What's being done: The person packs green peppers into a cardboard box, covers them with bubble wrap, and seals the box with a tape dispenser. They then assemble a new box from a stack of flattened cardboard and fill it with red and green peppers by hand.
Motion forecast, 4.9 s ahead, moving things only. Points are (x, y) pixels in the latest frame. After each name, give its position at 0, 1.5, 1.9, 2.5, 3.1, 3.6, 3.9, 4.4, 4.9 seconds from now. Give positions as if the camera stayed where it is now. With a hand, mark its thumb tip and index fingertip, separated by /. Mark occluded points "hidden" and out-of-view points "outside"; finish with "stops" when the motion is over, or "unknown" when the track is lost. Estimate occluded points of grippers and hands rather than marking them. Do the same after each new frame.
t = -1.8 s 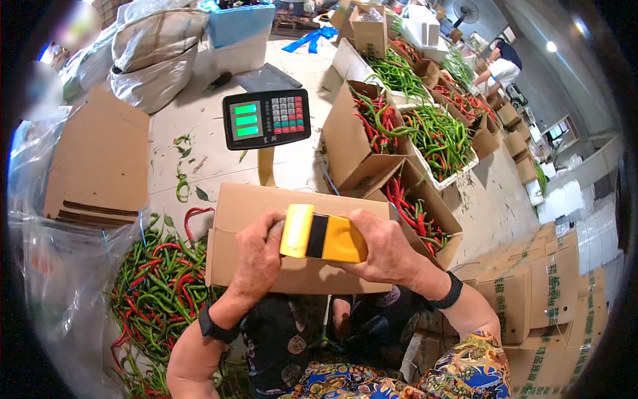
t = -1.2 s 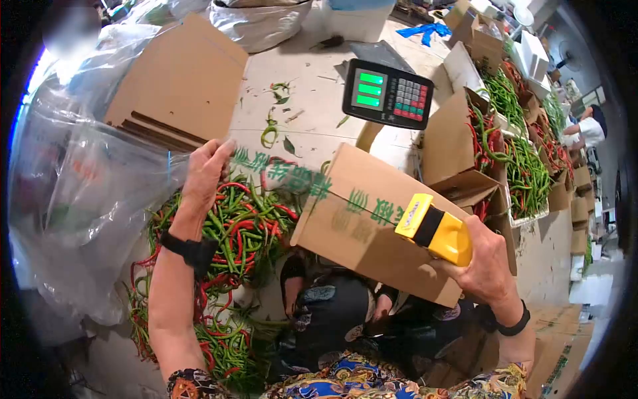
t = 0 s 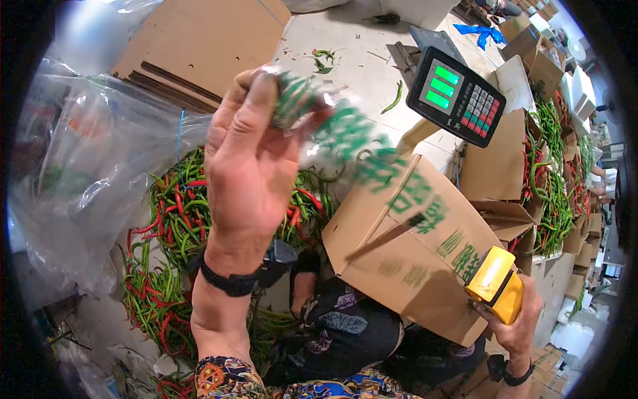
yellow tape dispenser: (495, 286) (492, 299) (499, 296) (511, 345) (445, 342) (455, 356) (460, 359) (435, 344) (425, 335)
strip of clear tape with green print: (379, 170) (383, 245) (355, 294) (384, 363) outside outside (276, 349) (236, 312) hidden
left hand: (265, 79)/(285, 79) (288, 205)/(289, 209) (216, 250)/(220, 252) (100, 218)/(108, 230) unknown
right hand: (482, 310)/(511, 279) (486, 321)/(516, 297) (490, 321)/(514, 287) (488, 371)/(525, 338) (449, 363)/(472, 353) (446, 377)/(474, 354) (448, 379)/(474, 355) (426, 363)/(446, 339) (411, 353)/(427, 328)

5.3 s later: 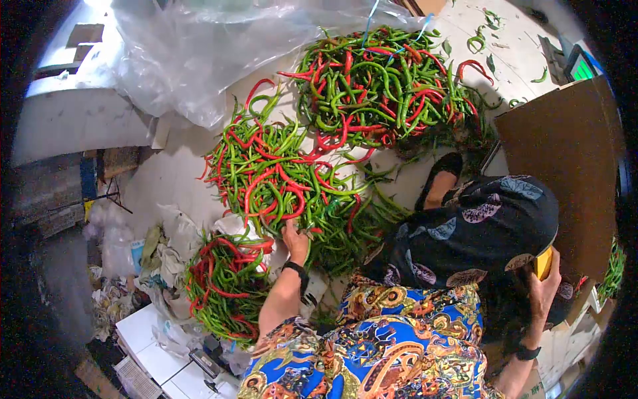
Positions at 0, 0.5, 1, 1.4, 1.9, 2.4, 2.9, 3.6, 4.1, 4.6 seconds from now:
brown cardboard box: (564, 160) (564, 160) (564, 160) (564, 160) (564, 160) (564, 160) (564, 160) (581, 170) (560, 160) (543, 174)
yellow tape dispenser: (543, 261) (534, 258) (529, 256) (526, 256) (523, 255) (524, 253) (543, 267) hidden hidden hidden
left hand: (304, 231)/(295, 219) (320, 242)/(298, 227) (305, 224)/(304, 222) (300, 231)/(295, 232) (301, 234)/(293, 232) (298, 230)/(297, 227) (273, 208)/(269, 205) unknown
right hand: (532, 266)/(547, 245) (525, 270)/(543, 247) (519, 272)/(536, 250) (517, 272)/(534, 249) (519, 274)/(534, 249) (516, 269)/(532, 247) (530, 289)/(551, 268) unknown

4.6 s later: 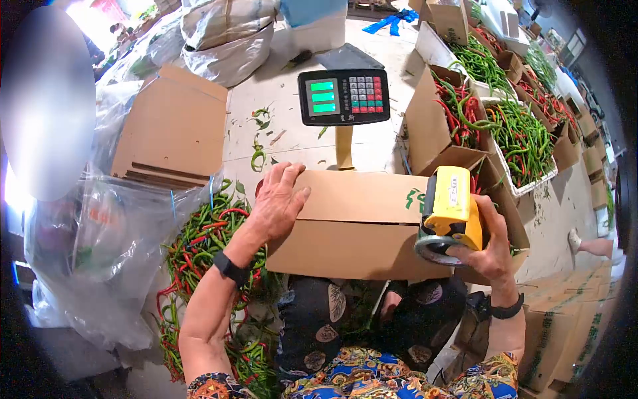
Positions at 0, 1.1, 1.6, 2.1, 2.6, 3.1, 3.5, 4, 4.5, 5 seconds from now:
brown cardboard box: (354, 223) (359, 223) (359, 223) (359, 223) (364, 230) (363, 241) (357, 224) (360, 223) (366, 228) (364, 229)
yellow tape dispenser: (451, 214) (401, 225) (360, 221) (337, 209) (338, 212) (333, 213) (326, 210) (440, 225) (468, 244) (459, 250)
left hand: (305, 192)/(299, 167) (353, 210)/(358, 207) (195, 208)/(198, 214) (231, 201)/(234, 207) (291, 222)/(290, 224) (269, 198)/(283, 196) (271, 173)/(286, 170) (298, 172)/(283, 144) (301, 174)/(289, 148) (376, 191)/(373, 169)
right hand: (447, 252)/(462, 200) (402, 256)/(406, 206) (362, 252)/(362, 198) (337, 235)/(337, 192) (335, 230)/(336, 189) (343, 224)/(349, 190) (348, 228)/(357, 194) (459, 244)/(461, 204) (477, 264)/(485, 227) (468, 269)/(479, 233)

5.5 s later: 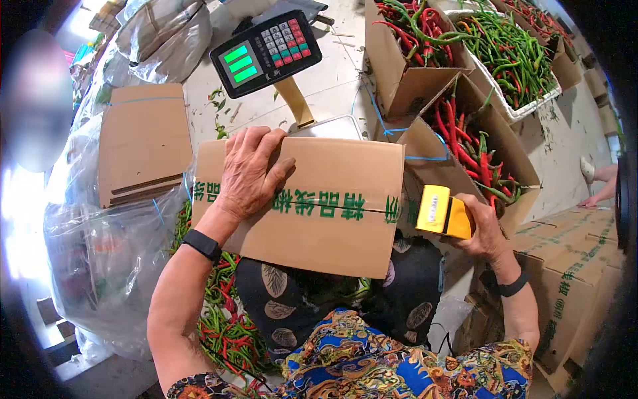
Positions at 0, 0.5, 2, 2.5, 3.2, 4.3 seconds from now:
brown cardboard box: (299, 204) (309, 199) (307, 192) (283, 213) (270, 185) (323, 177)
yellow tape dispenser: (445, 213) (421, 208) (428, 220) (428, 220) (428, 220) hidden
left hand: (288, 163)/(280, 134) (289, 161)/(286, 131) (293, 146)/(288, 121) (195, 171)/(185, 158) (164, 204)/(169, 192) (264, 189)/(242, 170)
right hand: (444, 238)/(453, 200) (443, 224)/(447, 204) (387, 164)/(390, 148) (377, 176)/(371, 182) (356, 251)/(349, 227) (385, 151)/(404, 137)

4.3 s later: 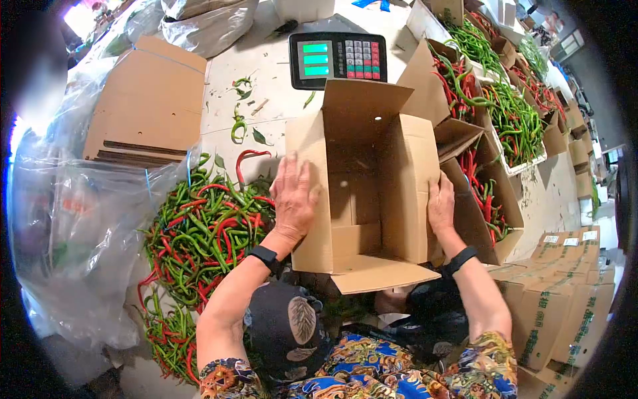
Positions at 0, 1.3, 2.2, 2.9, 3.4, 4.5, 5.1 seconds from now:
brown cardboard box: (363, 190) (385, 172) stops
bunch of red and green peppers: hidden hidden (247, 240) (259, 233) (289, 225) (285, 233) (269, 222)
left hand: (315, 186)/(296, 160) (234, 277)/(231, 268) (251, 241)/(254, 242) (261, 253)/(253, 241) (237, 233)/(236, 227) (229, 214)/(227, 207) (225, 226)/(232, 220)
right hand: (428, 178)/(438, 171) (380, 238)/(366, 218) (252, 256)/(250, 247) (257, 241)/(256, 249) (281, 230)/(282, 232) (278, 234)/(276, 234) (264, 223)/(260, 223)

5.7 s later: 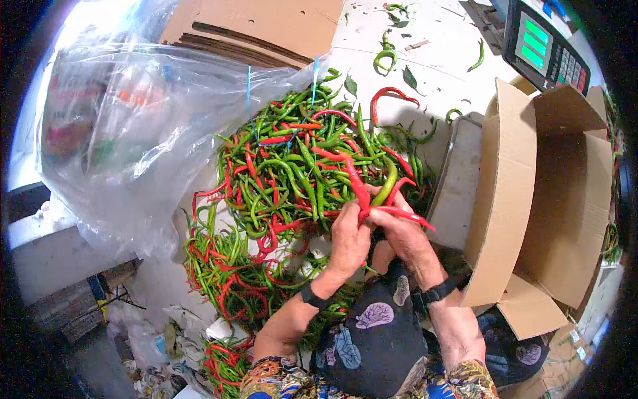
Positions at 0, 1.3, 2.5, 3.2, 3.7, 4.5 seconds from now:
bunch of red and green peppers: (381, 198) (457, 216) (442, 193) (423, 225) (419, 218) hidden
long curved red pepper: (387, 92) (387, 92) (422, 167) (345, 216) (382, 209) hidden
left hand: (367, 215)/(368, 192) (382, 174)/(383, 170) (398, 200)/(402, 201) (329, 209)/(342, 203) (383, 208)/(390, 196) (326, 250)/(332, 233)
right hand: (373, 209)/(372, 184) (462, 202)/(458, 201) (434, 185)/(427, 178) (406, 230)/(399, 214) (385, 242)/(387, 214) unknown

